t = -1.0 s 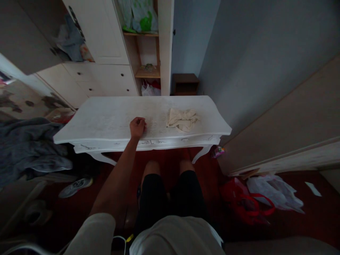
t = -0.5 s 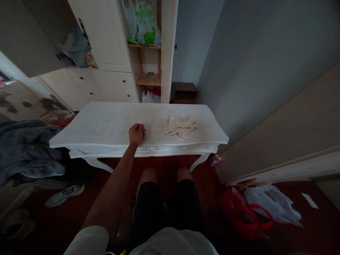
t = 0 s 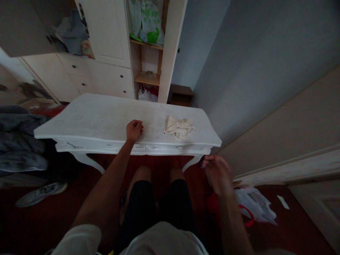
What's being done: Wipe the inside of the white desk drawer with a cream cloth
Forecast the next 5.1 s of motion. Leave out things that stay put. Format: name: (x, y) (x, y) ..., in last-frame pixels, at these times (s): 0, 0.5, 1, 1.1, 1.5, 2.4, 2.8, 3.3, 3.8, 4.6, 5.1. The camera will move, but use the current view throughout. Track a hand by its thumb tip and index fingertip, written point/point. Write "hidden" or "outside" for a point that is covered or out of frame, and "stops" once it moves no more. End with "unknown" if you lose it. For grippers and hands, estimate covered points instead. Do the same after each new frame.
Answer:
cream cloth: (178, 127) (178, 127) (178, 127) (178, 127) (178, 127) (178, 127) (178, 127) (178, 127) (182, 127) (162, 156) (162, 150)
white desk drawer: (179, 148) (179, 148) (178, 150) (177, 150) (180, 156) (182, 172) stops
left hand: (141, 123)/(142, 123) (142, 124)/(143, 124) (143, 124)/(144, 124) (143, 123)/(144, 124) (142, 124)/(143, 124) (143, 124)/(143, 124) (143, 124)/(143, 125) (146, 125)/(146, 125) (188, 134)/(182, 118) (165, 155)/(159, 149) (160, 146)/(156, 144)
right hand: (202, 160)/(199, 160) (182, 148)/(178, 152) (180, 148)/(178, 151) (180, 152)/(178, 155) (182, 163)/(179, 168) (185, 195)/(180, 200) (183, 196)/(179, 204) (184, 195)/(178, 203) (184, 195)/(177, 202) stops

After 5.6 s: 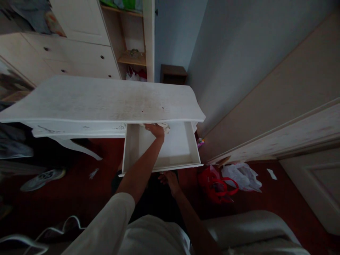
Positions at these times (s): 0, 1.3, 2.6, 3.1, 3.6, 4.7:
cream cloth: (160, 128) (182, 133) (169, 162) (154, 146) (141, 132) (140, 164)
left hand: (158, 122)/(148, 120) (183, 133)/(186, 129) (170, 162)/(176, 162) unknown

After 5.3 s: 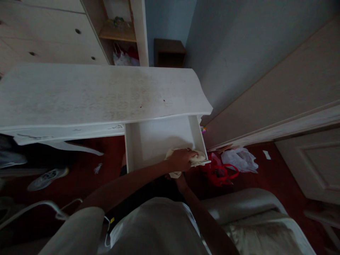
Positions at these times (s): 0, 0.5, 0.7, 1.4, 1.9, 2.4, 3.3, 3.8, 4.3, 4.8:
cream cloth: (156, 162) (166, 161) (147, 163) (133, 135) (176, 123) (193, 127) (173, 136) (124, 98) stops
right hand: (170, 167)/(165, 171) (170, 168)/(168, 170) (170, 169)/(167, 175) (170, 169)/(167, 176) (170, 169)/(166, 174) (170, 168)/(166, 174) (169, 170)/(166, 175) (170, 170)/(166, 174) (175, 171)/(170, 174) (175, 172)/(169, 173)

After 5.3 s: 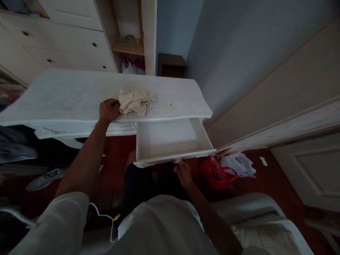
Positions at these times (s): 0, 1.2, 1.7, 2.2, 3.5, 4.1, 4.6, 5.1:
cream cloth: (135, 101) (135, 101) (135, 101) hidden (142, 130) (159, 129) (165, 135) (186, 134)
white desk drawer: (173, 142) (167, 125) stops
right hand: (180, 161)/(175, 164) (170, 122)/(168, 126) (171, 122)/(166, 127) (188, 113)/(191, 120) (197, 101)/(195, 108) stops

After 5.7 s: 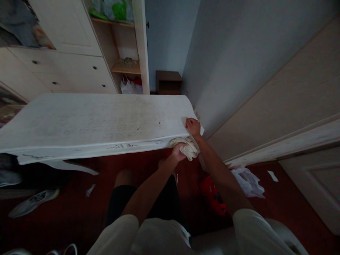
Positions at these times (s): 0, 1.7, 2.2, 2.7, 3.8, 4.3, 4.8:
cream cloth: (186, 147) hidden (155, 151) (147, 152) (125, 156) (98, 140) (149, 114)

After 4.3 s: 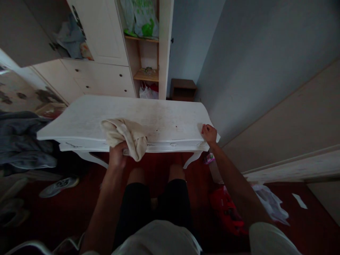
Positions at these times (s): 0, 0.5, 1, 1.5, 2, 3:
cream cloth: (126, 136) (167, 117) (173, 121) stops
left hand: (129, 143)/(126, 143) (166, 120)/(161, 114) (133, 123)/(136, 124) (132, 125)/(134, 126) (129, 124)/(131, 124) (129, 124)/(131, 125)

